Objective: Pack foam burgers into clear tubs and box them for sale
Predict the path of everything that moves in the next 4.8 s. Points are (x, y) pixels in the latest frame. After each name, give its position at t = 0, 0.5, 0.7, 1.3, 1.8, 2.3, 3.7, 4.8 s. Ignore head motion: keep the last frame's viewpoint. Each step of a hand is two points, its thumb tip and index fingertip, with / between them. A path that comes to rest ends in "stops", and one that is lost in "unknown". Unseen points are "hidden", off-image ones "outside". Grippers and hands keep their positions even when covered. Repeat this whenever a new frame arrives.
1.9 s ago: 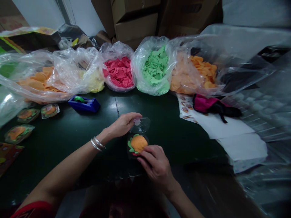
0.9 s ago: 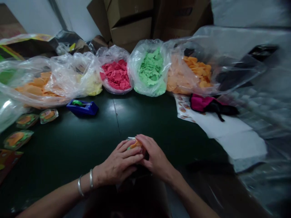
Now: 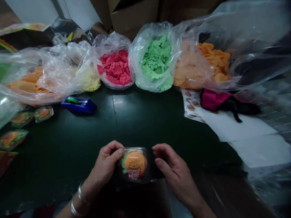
clear tub with foam burger: (135, 164) (115, 199) outside outside outside (90, 216) (99, 142) (106, 165)
left hand: (125, 149)/(123, 153) (108, 177)/(107, 181) (102, 207)/(107, 210) outside outside (84, 191)/(83, 193) (87, 132)/(88, 133) (102, 148)/(104, 150)
right hand: (153, 157)/(151, 150) (126, 181)/(135, 195) (123, 210)/outside outside outside (106, 206)/outside (108, 142)/(113, 153) (121, 160)/(123, 169)

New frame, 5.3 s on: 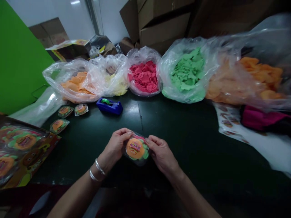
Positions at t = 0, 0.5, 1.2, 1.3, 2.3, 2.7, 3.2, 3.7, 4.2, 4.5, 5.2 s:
clear tub with foam burger: (136, 149) (132, 134) (145, 173) (145, 173) outside (150, 171) (129, 157) (142, 180) (150, 208) (148, 198) (151, 191)
left hand: (136, 132)/(131, 134) (126, 120)/(124, 123) (133, 156)/(133, 159) (135, 158)/(137, 158) (157, 195)/(156, 200) (152, 150)/(146, 151) (119, 148)/(123, 146) (135, 193)/(132, 161) (147, 208)/(149, 184) (147, 196)/(149, 178) (138, 193)/(140, 184)
right hand: (144, 135)/(151, 146) (136, 144)/(139, 154) (156, 187)/(149, 194) (155, 188)/(146, 190) outside (164, 165)/(171, 181) (137, 146)/(143, 158) (155, 189)/(151, 198) outside/(156, 189) (151, 214)/(151, 184) (152, 203)/(160, 181)

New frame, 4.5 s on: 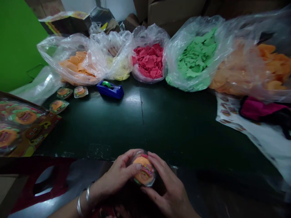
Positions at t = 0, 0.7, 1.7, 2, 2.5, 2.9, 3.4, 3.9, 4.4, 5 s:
clear tub with foam burger: (144, 169) (147, 162) (134, 149) (132, 148) (128, 142) (132, 145) (127, 140) (128, 132) (127, 137) (128, 128)
left hand: (144, 166)/(146, 153) (136, 163)/(137, 157) (134, 138)/(137, 134) (135, 136)/(135, 136) (131, 130)/(131, 131) (134, 132)/(134, 133) (127, 129)/(126, 130) (122, 120)/(121, 121) (121, 122)/(119, 124) (130, 135)/(133, 117)
right hand: (145, 181)/(148, 158) (147, 172)/(156, 155) (138, 157)/(139, 141) (135, 156)/(135, 140) (132, 149)/(130, 131) (135, 152)/(134, 132) (134, 147)/(130, 132) (136, 137)/(140, 125) (139, 125)/(138, 134) (133, 115)/(137, 122)

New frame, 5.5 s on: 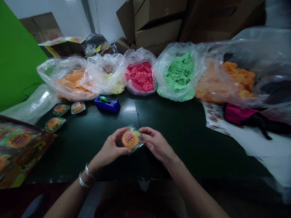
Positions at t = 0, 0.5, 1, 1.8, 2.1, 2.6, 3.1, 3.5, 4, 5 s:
clear tub with foam burger: (131, 139) (130, 141) (131, 152) (140, 155) (140, 196) outside (141, 204) (114, 164) (104, 132) (93, 142)
left hand: (133, 152)/(130, 128) (133, 155)/(128, 130) (132, 170)/(129, 141) (126, 149)/(129, 144) (129, 181)/(133, 176) (136, 208)/(140, 207) (132, 181)/(139, 178) (112, 146)/(115, 145) (98, 121)/(99, 120) (85, 130)/(90, 130)
right hand: (140, 134)/(140, 132) (140, 135)/(145, 146) (140, 149)/(145, 161) (152, 158)/(153, 168) (150, 204)/(150, 205) outside (156, 198)/(157, 202) (124, 153)/(128, 157) (107, 123)/(114, 131) (100, 152)/(103, 154)

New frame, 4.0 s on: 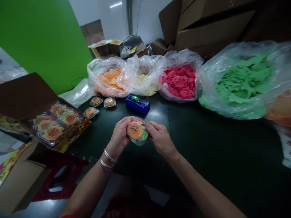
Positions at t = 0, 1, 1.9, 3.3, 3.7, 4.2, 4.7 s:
clear tub with foam burger: (137, 131) (126, 137) (126, 136) (125, 137) (125, 136) (123, 134) (126, 137)
left hand: (134, 118)/(134, 118) (121, 124)/(124, 125) (122, 122)/(126, 124) (122, 124)/(126, 127) (122, 124)/(125, 126) (118, 124)/(119, 125) (120, 126)/(123, 126)
right hand: (144, 122)/(147, 132) (131, 148)/(133, 151) (136, 128)/(140, 134) (145, 99)/(144, 101) (144, 104)/(145, 108) (141, 132)/(142, 137) (133, 141)/(138, 146)

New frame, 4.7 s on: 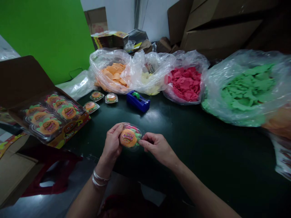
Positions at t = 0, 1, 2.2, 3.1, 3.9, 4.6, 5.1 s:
clear tub with foam burger: (131, 137) (145, 145) (164, 168) (174, 174) (161, 160) (161, 162) (164, 158)
left hand: (125, 124)/(127, 125) (140, 129)/(142, 130) (161, 148)/(158, 151) (168, 156)/(161, 156) (156, 145)/(153, 144) (155, 145)/(154, 143) (160, 156)/(154, 142)
right hand: (139, 142)/(143, 146) (154, 155)/(152, 155) (172, 177)/(167, 175) (185, 179)/(181, 186) (173, 172)/(170, 169) (170, 175)/(172, 173) (174, 173)/(173, 169)

